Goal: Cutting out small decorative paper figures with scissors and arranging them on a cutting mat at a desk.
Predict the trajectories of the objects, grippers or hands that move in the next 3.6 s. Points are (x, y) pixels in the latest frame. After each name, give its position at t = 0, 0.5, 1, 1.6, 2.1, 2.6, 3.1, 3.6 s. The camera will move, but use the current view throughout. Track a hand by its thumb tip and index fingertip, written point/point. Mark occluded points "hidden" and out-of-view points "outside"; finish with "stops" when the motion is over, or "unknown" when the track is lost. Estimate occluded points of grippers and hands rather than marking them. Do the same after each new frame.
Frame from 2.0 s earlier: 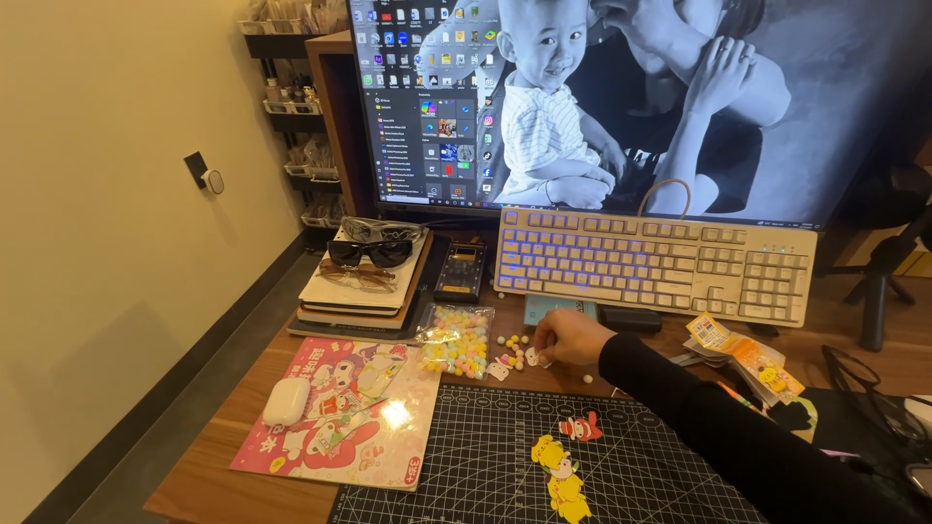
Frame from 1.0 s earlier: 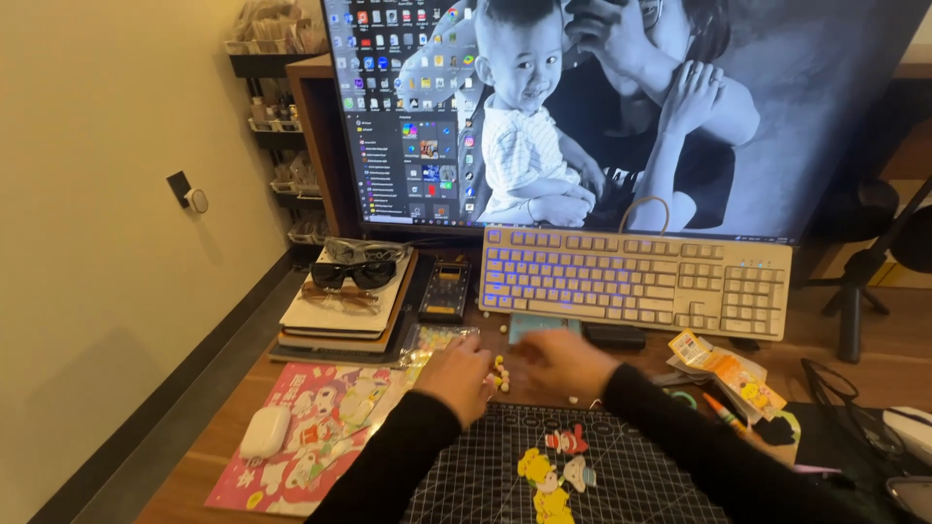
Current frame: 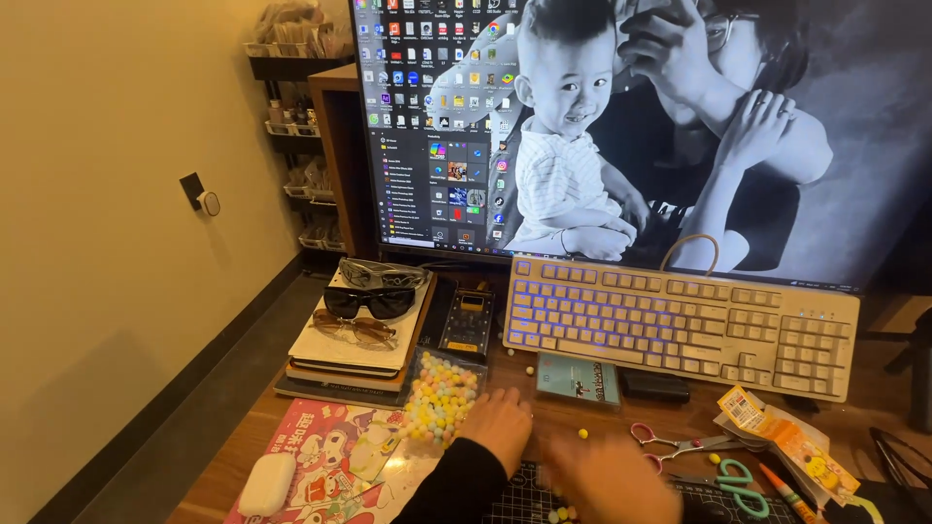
white paper figure with pink hat: (518, 442) (522, 470) (528, 504) hidden hidden hidden hidden hidden
left hand: (510, 439)/(519, 415) (518, 437)/(525, 401) (531, 472)/(528, 476) (505, 367)/(512, 343) (493, 346)/(497, 332) (493, 345)/(494, 341) (503, 350)/(503, 334) (534, 474)/(534, 477)
right hand: (553, 464)/(562, 457) (534, 361)/(535, 359) (608, 517)/(608, 501) (598, 436)/(583, 436) (575, 429)/(592, 436) (578, 427)/(591, 435) (579, 422)/(590, 406) (578, 434)/(595, 439)

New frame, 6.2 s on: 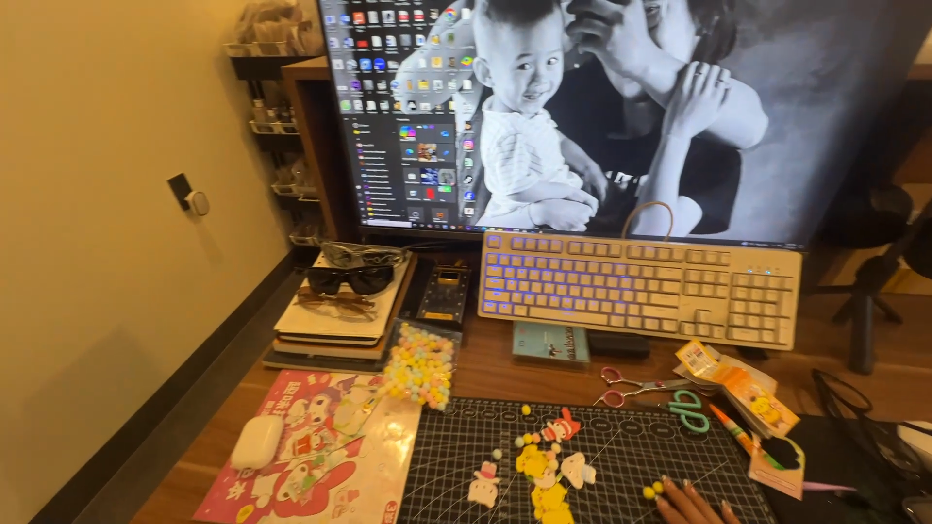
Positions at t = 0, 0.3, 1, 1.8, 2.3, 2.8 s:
white earbud case: (258, 441) (258, 441) (258, 441) (231, 426) (241, 508) outside
clear bag of pastel beads: (419, 365) (419, 365) (401, 365) (397, 372) stops
right hand: outside/(652, 491) (655, 502)/(650, 462) (644, 516)/(652, 463) (649, 520)/(650, 467) outside/(651, 444) outside/(680, 461)

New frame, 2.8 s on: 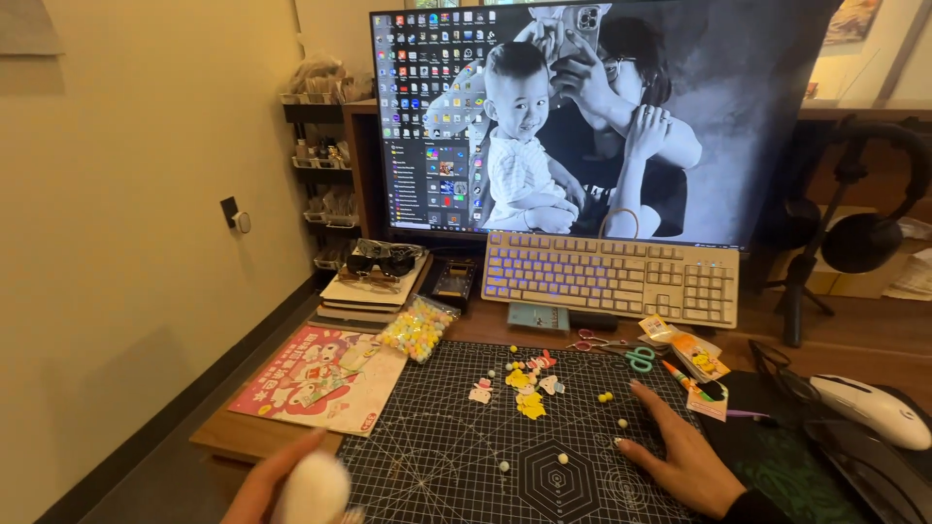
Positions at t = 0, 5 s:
white earbud case: (313, 491) (420, 391)
left hand: (350, 510)/(323, 432) (428, 405)/(421, 382)

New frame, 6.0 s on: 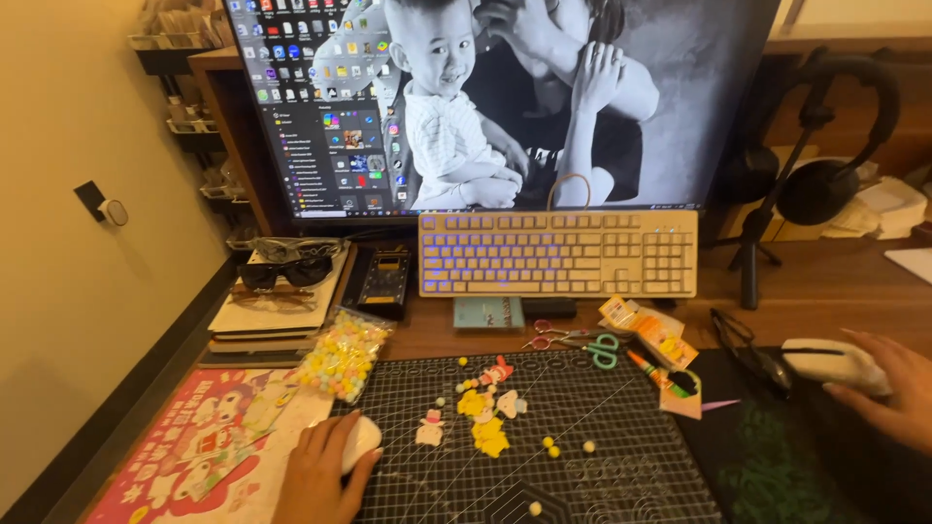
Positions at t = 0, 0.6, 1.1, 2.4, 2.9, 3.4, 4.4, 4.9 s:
white earbud case: (358, 442) (355, 441) (443, 451) hidden outside stops
clear bag of pastel beads: (344, 354) (344, 354) (344, 354) (344, 354) (344, 354) (344, 354) (220, 350) (183, 394)
teal-handled scissors: (599, 349) (599, 349) (599, 349) (599, 349) (599, 349) (593, 347) (619, 350) (623, 350)
left hand: (375, 448)/(359, 413) (375, 449)/(361, 412) (467, 476)/(450, 416) unknown
right hand: (821, 390)/(831, 327) (799, 362)/(790, 311) (453, 441)/(444, 428) unknown

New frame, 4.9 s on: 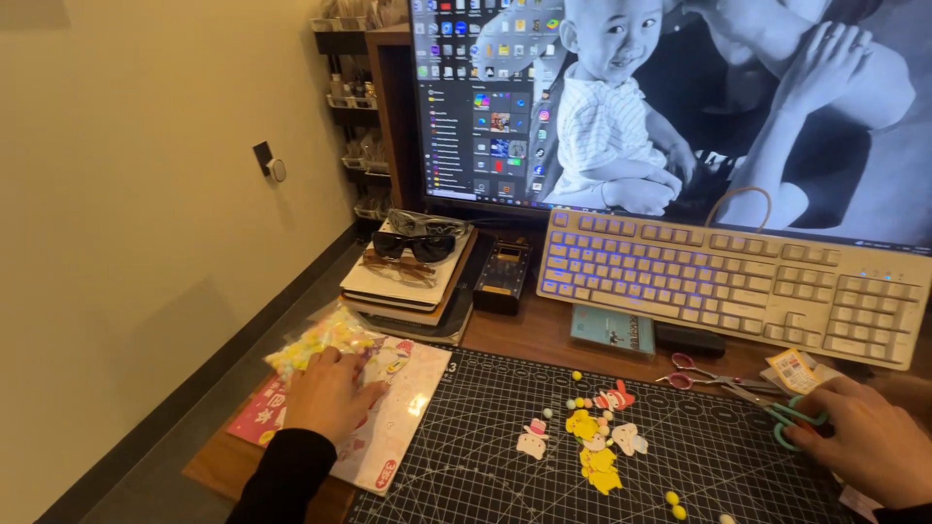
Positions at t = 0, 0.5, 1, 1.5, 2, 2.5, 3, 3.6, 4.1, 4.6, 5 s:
teal-handled scissors: (786, 416) (790, 419) (870, 371) outside outside outside outside (926, 363) (931, 368) outside outside
pink-handled scissors: (711, 378) (711, 378) (711, 378) (711, 378) (711, 378) (583, 351) (553, 364) (559, 366) (474, 381) (478, 388) (478, 388)
bunch of orange printed paper sheets: (798, 371) (798, 371) (798, 371) (798, 371) (917, 429) (513, 257) (430, 299) (394, 343) stops
paper scrap with cut-out hole: (876, 501) (876, 501) (876, 501) (876, 501) (876, 501) (876, 501) (876, 501) (876, 501) (876, 501) (876, 501) (904, 467)
small pale printed paper sheet: (382, 364) (385, 365) (414, 350) (793, 378) hidden hidden hidden hidden hidden hidden hidden
left hand: (384, 386)/(361, 367) (390, 380)/(372, 362) (418, 357)/(404, 354) (767, 392)/(772, 366) (872, 432)/(891, 399) (515, 283)/(509, 246) (449, 319)/(430, 290) (530, 375)/(525, 362) (469, 400)/(461, 401) (878, 496)/(894, 443) (908, 490)/(906, 489)
right hand: (786, 430)/(801, 421) (791, 434)/(809, 425) (866, 395)/(880, 379) outside outside outside (929, 363)/(914, 370) (916, 374)/(897, 376) (919, 375)/(901, 371) outside outside

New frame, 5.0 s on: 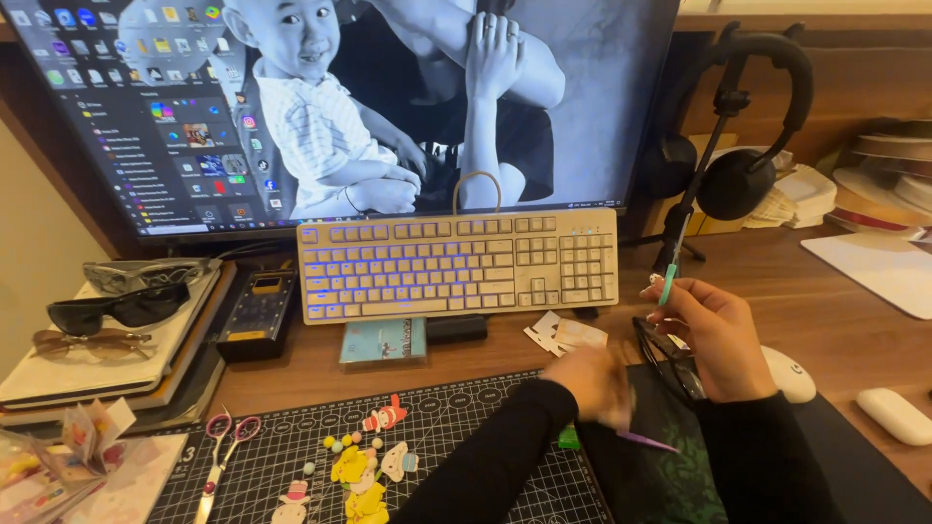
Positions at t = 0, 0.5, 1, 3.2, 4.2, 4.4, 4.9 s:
teal-handled scissors: (670, 278) (671, 277) (655, 279) (616, 297) (625, 296) (638, 293) (534, 364)
purple tweezers: (645, 441) (664, 435) hidden outside stops
paper scrap with cut-out hole: (619, 390) (587, 359) (587, 359) (587, 359) (587, 359) (587, 359) hidden
left hand: (616, 414)/(617, 412) (659, 442)/(644, 413) (593, 386)/(587, 393) outside (570, 326)/(555, 327) (528, 325)/(517, 310) outside
right hand: (659, 283)/(652, 296) (660, 282)/(651, 295) (644, 288)/(638, 293) (604, 308)/(613, 312) (617, 310)/(615, 314) (630, 300)/(626, 305) (524, 384)/(520, 383)

